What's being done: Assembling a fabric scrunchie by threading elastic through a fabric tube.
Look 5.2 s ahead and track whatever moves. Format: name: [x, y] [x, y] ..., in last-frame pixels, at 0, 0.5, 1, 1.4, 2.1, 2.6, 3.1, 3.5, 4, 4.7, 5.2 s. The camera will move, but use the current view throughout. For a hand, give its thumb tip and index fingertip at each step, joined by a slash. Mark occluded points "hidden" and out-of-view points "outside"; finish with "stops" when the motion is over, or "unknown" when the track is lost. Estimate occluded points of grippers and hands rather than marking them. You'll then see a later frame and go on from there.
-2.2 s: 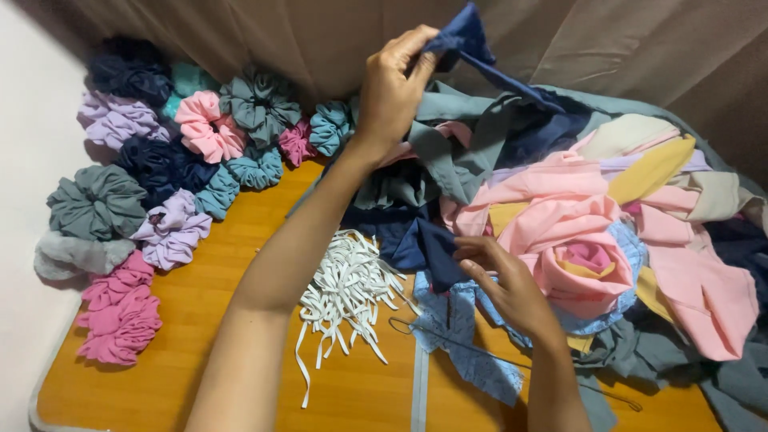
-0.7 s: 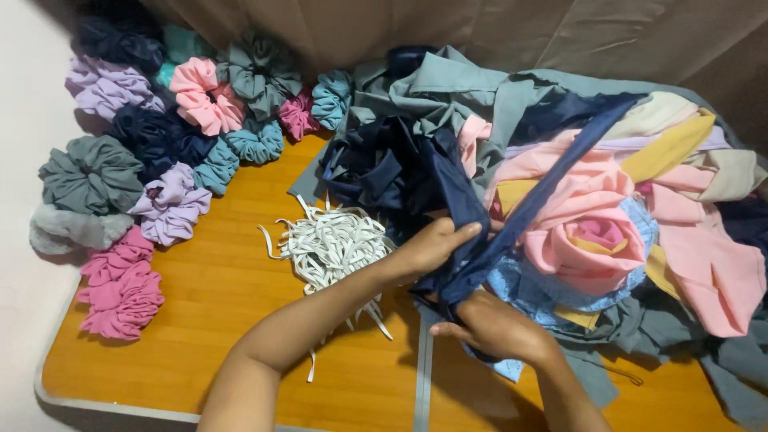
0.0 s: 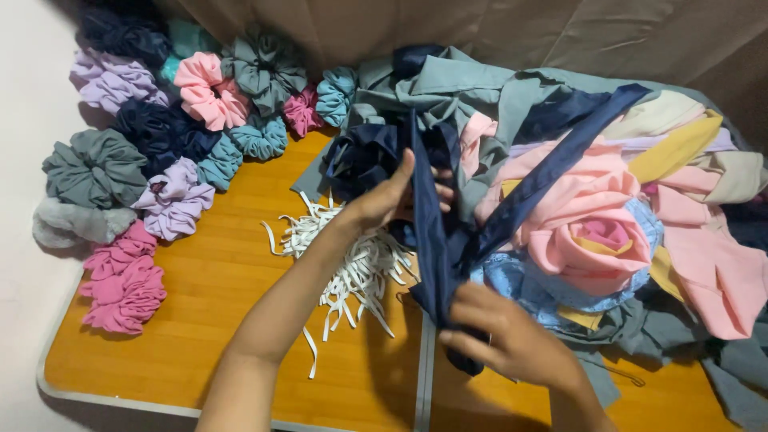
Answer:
navy satin fabric tube: [442, 276] [440, 285] [422, 277] [434, 307] [462, 344] [447, 155] [420, 153] [411, 166] [385, 219] [367, 237] [377, 242]
left hand: [410, 149]/[445, 176] [479, 174]/[466, 207] [460, 190]/[461, 199] [461, 251]/[466, 245] [444, 365]/[481, 329] [490, 117]/[448, 104] [382, 143]/[415, 118] [426, 272]/[444, 236] [395, 315]/[398, 301] [417, 321]/[421, 272] [387, 286]/[390, 253]
right hand: [446, 336]/[442, 325] [512, 198]/[527, 165] [517, 227]/[500, 224] [540, 190]/[542, 178] [489, 278]/[489, 234] [533, 269]/[543, 265] [500, 267]/[507, 242] [480, 275]/[483, 245] [489, 360]/[470, 344] [498, 286]/[486, 258] [508, 307]/[518, 276]

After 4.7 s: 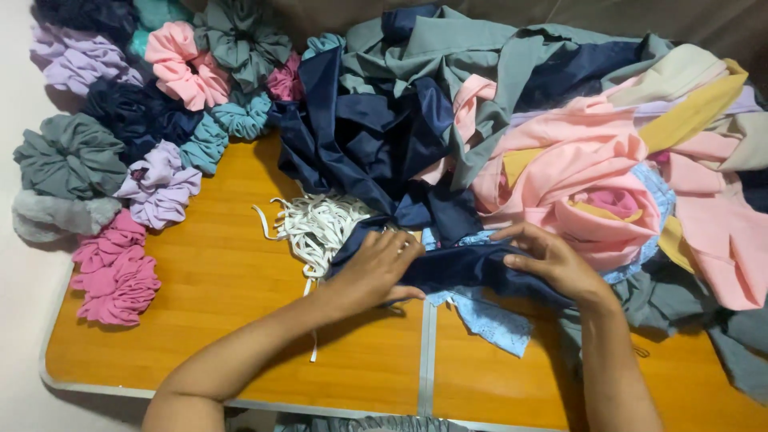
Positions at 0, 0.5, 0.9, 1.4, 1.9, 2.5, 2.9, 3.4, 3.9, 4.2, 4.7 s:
navy satin fabric tube: [366, 216] [376, 220] [381, 241] [380, 241] [385, 245] [382, 233] [383, 251] [389, 257] [388, 263] [389, 270] [394, 266]
wire loop threader: [636, 349] [636, 349] [520, 313] [561, 305] [487, 250] [507, 251] stops
left hand: [421, 300]/[424, 250] [389, 265]/[391, 231] [378, 259]/[371, 244] [366, 250]/[384, 237] [393, 268]/[394, 240] [400, 251]/[397, 251] [403, 277]/[405, 240] [404, 284]/[404, 259] [408, 274]/[408, 261] [406, 273]/[407, 262] [403, 251]/[402, 258]
right hand: [504, 262]/[492, 233] [515, 283]/[525, 251] [509, 310]/[508, 311] [561, 306]/[549, 294] [474, 263]/[478, 252] [497, 262]/[495, 253] [496, 261]/[493, 254] [501, 262]/[496, 254] [502, 263]/[500, 257] [503, 259]/[504, 258] [502, 256]/[499, 257]

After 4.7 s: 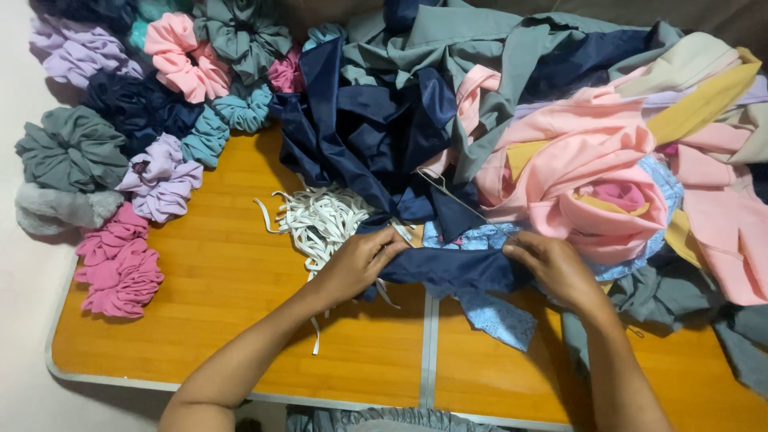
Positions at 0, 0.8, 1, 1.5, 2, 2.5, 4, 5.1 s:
navy satin fabric tube: [396, 262] [390, 268] [391, 267] [383, 274] [387, 277] [386, 285] [394, 286] [407, 286]
wire loop threader: [514, 242] [546, 284] stops
left hand: [404, 247]/[404, 254] [405, 256]/[404, 255] [407, 259]/[405, 255] [410, 258]/[406, 250] [410, 256]/[413, 256] [413, 274]/[412, 263] [428, 268]/[428, 267] [430, 279]/[454, 263]
right hand: [505, 251]/[502, 252] [560, 292]/[532, 283] [553, 305]/[529, 289] [540, 298]/[517, 283] [538, 299]/[519, 282] [544, 302]/[522, 285] [554, 304]/[517, 278] [533, 296]/[519, 286]

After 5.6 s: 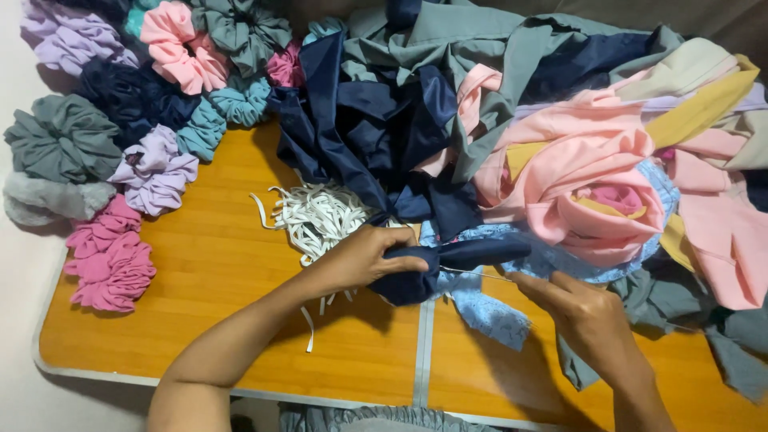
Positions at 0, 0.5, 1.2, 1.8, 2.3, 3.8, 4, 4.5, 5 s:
navy satin fabric tube: [408, 274] [414, 277] [416, 298] [427, 280] [423, 268] [325, 238] [399, 252] [353, 237] [324, 200]
wire loop threader: [546, 286] [552, 289] [554, 302] [553, 293] [543, 292] [528, 294] [533, 297] [524, 289] [549, 301]
left hand: [427, 267]/[403, 264] [427, 260]/[422, 269] [465, 285]/[476, 235] [434, 279]/[416, 269] [437, 289]/[436, 209] [498, 335]/[500, 262] [402, 275]/[387, 227] [475, 303]/[457, 268] [413, 255]/[395, 216]
right hand: [551, 294]/[516, 273] [553, 297]/[523, 274] [509, 300]/[502, 293] [519, 289]/[510, 284] [501, 292]/[500, 283] [531, 312]/[515, 293] [567, 324]/[550, 304] [550, 313]/[536, 293] [561, 320]/[555, 284]

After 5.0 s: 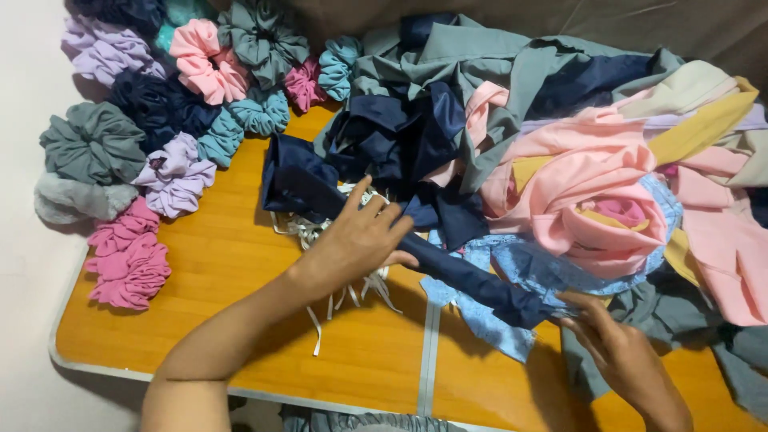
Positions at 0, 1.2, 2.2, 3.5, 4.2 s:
navy satin fabric tube: [336, 206] [336, 226] [396, 260] [379, 248] [423, 207]
left hand: [421, 262]/[405, 223] [420, 275]/[401, 256] [400, 240]/[383, 244] [527, 333]/[511, 278] [242, 200]/[264, 183]
right hand: [566, 331]/[561, 295] [606, 350]/[549, 300] [579, 338]/[550, 307] [567, 335]/[509, 293] [672, 327]/[631, 298]

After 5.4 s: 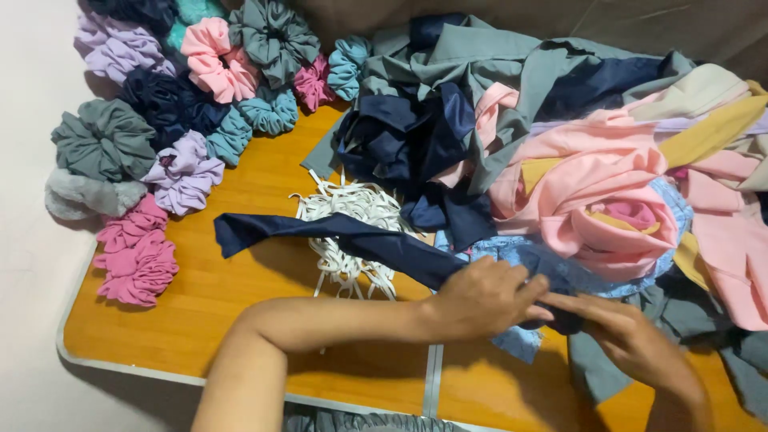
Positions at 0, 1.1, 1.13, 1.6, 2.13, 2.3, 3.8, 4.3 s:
navy satin fabric tube: [414, 256] [426, 261] [426, 263] [481, 282] [455, 272] [505, 288] [469, 267] [462, 247]
left hand: [556, 318]/[537, 280] [506, 301]/[535, 268] [505, 306]/[531, 271] [413, 267]/[399, 232] [496, 313]/[538, 272] [460, 264]/[470, 206] [365, 217]/[374, 211] [358, 200]/[339, 191]
right hand: [582, 322]/[549, 300] [571, 317]/[546, 269] [571, 317]/[541, 273] [591, 327]/[553, 305] [574, 323]/[545, 299] [602, 328]/[562, 302] [572, 314]/[560, 313] [575, 310]/[560, 298]

